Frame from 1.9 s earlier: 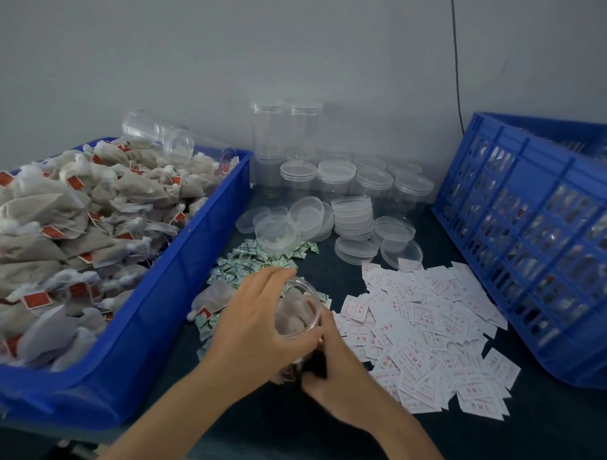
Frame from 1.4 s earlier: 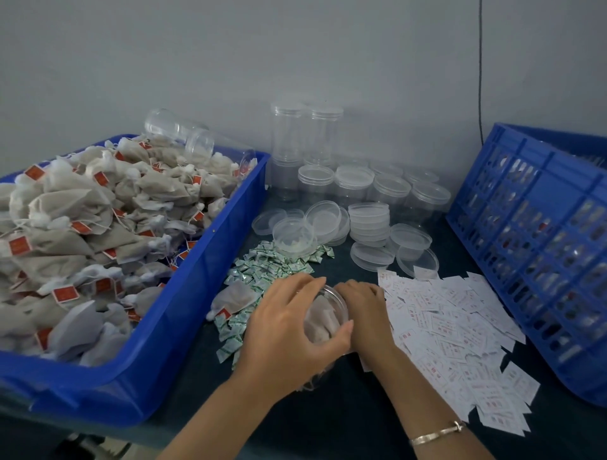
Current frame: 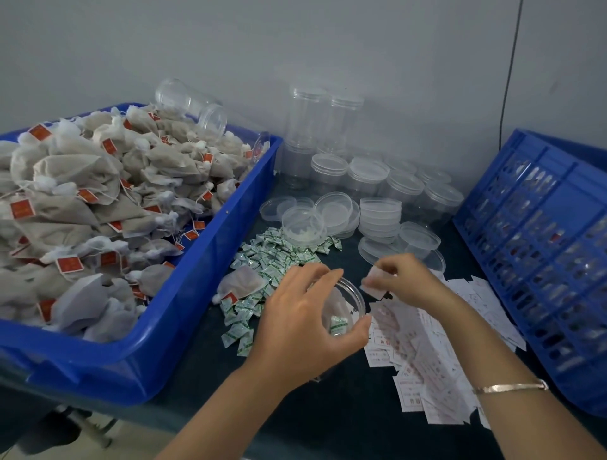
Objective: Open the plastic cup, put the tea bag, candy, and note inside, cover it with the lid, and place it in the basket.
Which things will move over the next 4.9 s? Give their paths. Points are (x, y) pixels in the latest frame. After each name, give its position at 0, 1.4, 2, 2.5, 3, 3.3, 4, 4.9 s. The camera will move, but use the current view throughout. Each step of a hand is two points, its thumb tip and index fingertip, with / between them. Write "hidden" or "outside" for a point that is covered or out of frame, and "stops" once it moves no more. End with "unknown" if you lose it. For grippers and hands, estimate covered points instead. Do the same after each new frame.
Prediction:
clear plastic cup: (334, 324) (509, 249) outside outside outside outside hidden hidden
clear plastic cup: (435, 212) (435, 212) (435, 212) (435, 212) (435, 212) (435, 212) (435, 212) (471, 177)
translucent plastic lid: (443, 194) (443, 194) (443, 194) (443, 194) (443, 194) (443, 194) (443, 194) (482, 155)
white paper note with red print: (377, 282) (510, 261) outside outside hidden hidden hidden hidden
left hand: (371, 314)/(343, 274) (533, 304)/(498, 235) outside outside outside outside (451, 178)/(454, 167) (440, 226)/(442, 180)
right hand: (360, 280)/(367, 282) (525, 252)/(494, 193) outside outside (606, 171)/outside outside (494, 150)/(488, 153) (460, 162)/(494, 143)

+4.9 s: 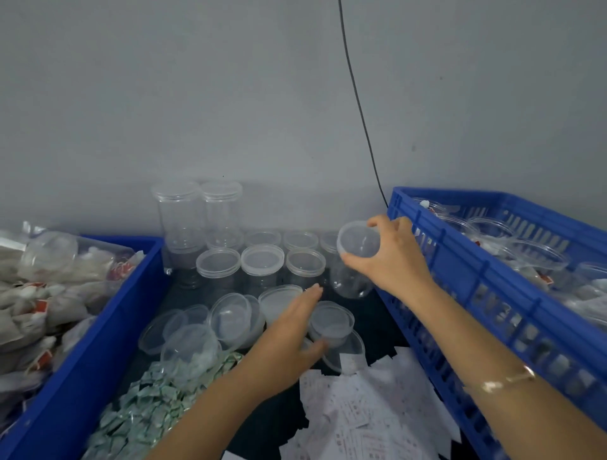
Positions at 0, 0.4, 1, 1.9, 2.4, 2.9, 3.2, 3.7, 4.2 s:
clear plastic cup: (354, 266) outside outside outside outside outside outside outside outside
translucent plastic lid: (358, 239) (258, 459) outside outside outside outside outside (386, 367) (373, 346)
left hand: (331, 337)/(323, 279) outside/(240, 376) outside outside outside outside outside outside outside
right hand: (338, 254)/(367, 224) outside/(250, 404) outside outside outside outside outside/(212, 434) (371, 359)/(397, 360) (361, 339)/(378, 334)

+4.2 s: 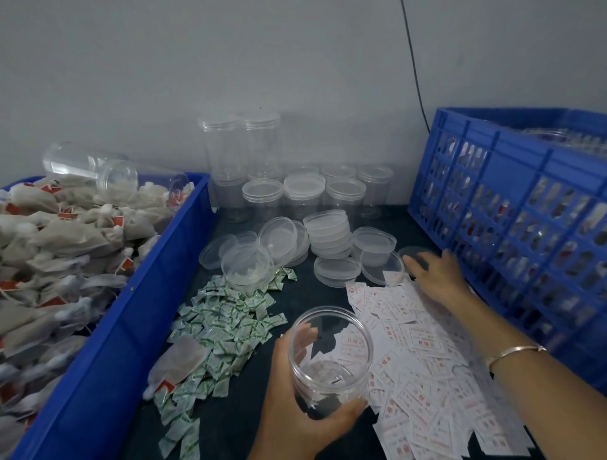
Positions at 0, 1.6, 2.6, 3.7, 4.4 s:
clear plastic cup: (329, 365) (258, 405) (259, 404) (259, 413) (260, 409)
tea bag with red tag: hidden (138, 223) (118, 230) (262, 412) (263, 409)
left hand: (369, 415)/(324, 333) (146, 274)/(131, 234) (131, 233)/(124, 234) (100, 320)/(91, 326) (82, 285)/(67, 295)
right hand: (405, 255)/(420, 254) outside/(266, 361) outside/(267, 358) outside/(269, 362) outside/(268, 361)

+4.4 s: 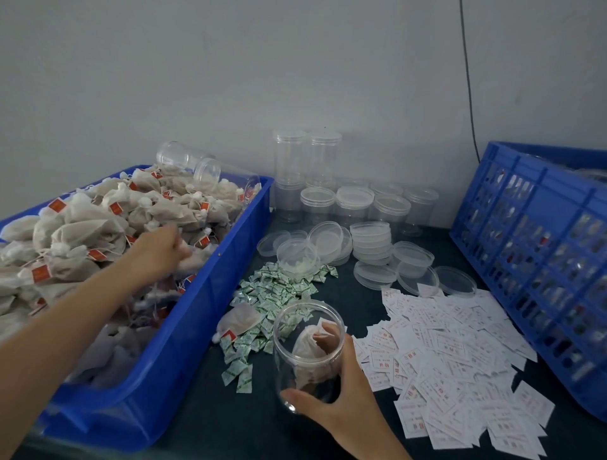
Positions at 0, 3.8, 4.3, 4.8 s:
tea bag with red tag: (313, 353) (312, 378) stops
tea bag with red tag: (193, 260) (309, 355) stops

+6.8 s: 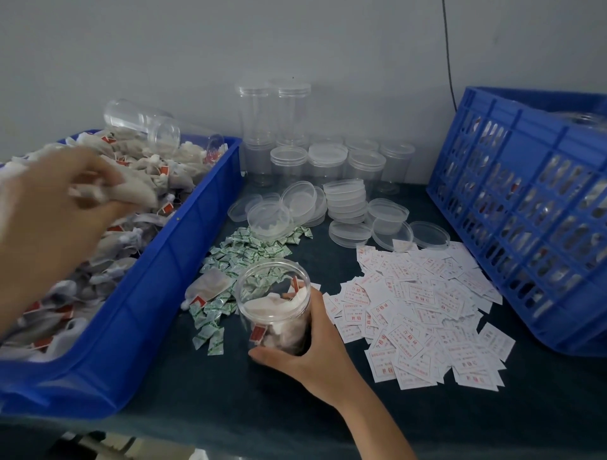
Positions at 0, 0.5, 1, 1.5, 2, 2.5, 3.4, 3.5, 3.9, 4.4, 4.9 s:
clear plastic cup: hidden (276, 311) (274, 311) (269, 317) (269, 317) (271, 319) (276, 314) (277, 318) (272, 315) (317, 264) outside
white paper note with red print: hidden hidden hidden hidden hidden hidden (284, 230) (265, 282) (270, 303) (326, 253) outside

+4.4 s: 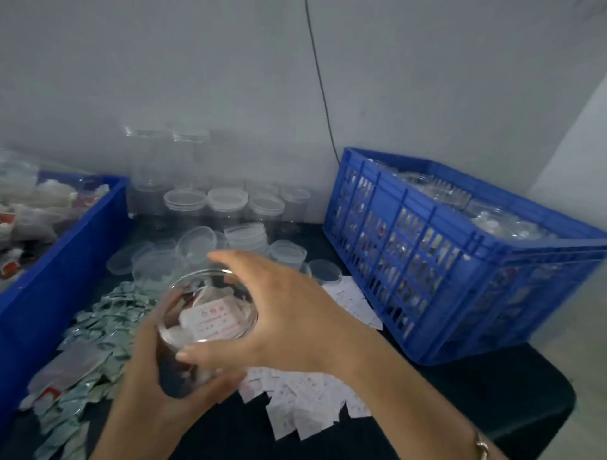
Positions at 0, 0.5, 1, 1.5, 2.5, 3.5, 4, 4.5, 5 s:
clear plastic cup: (204, 330) (487, 145) (511, 150) (487, 171) (501, 175) (473, 209) (467, 215) hidden hidden
white paper note with red print: (212, 320) (483, 127) hidden hidden hidden hidden hidden hidden hidden
left hand: (239, 388)/(204, 292) (434, 219)/(419, 174) (456, 181)/(469, 187) (457, 219)/(471, 220) (413, 193)/(422, 207) (422, 198)/(433, 215) (424, 199)/(441, 210) (433, 192)/(445, 208) (432, 193)/(447, 209)
right hand: (178, 355)/(201, 247) (492, 111)/(511, 85) (506, 123)/(536, 115) (479, 153)/(505, 143) (519, 143)/(506, 141) (466, 208)/(480, 200) (485, 211)/(468, 203) (454, 237)/(452, 235) (446, 240)/(455, 243)

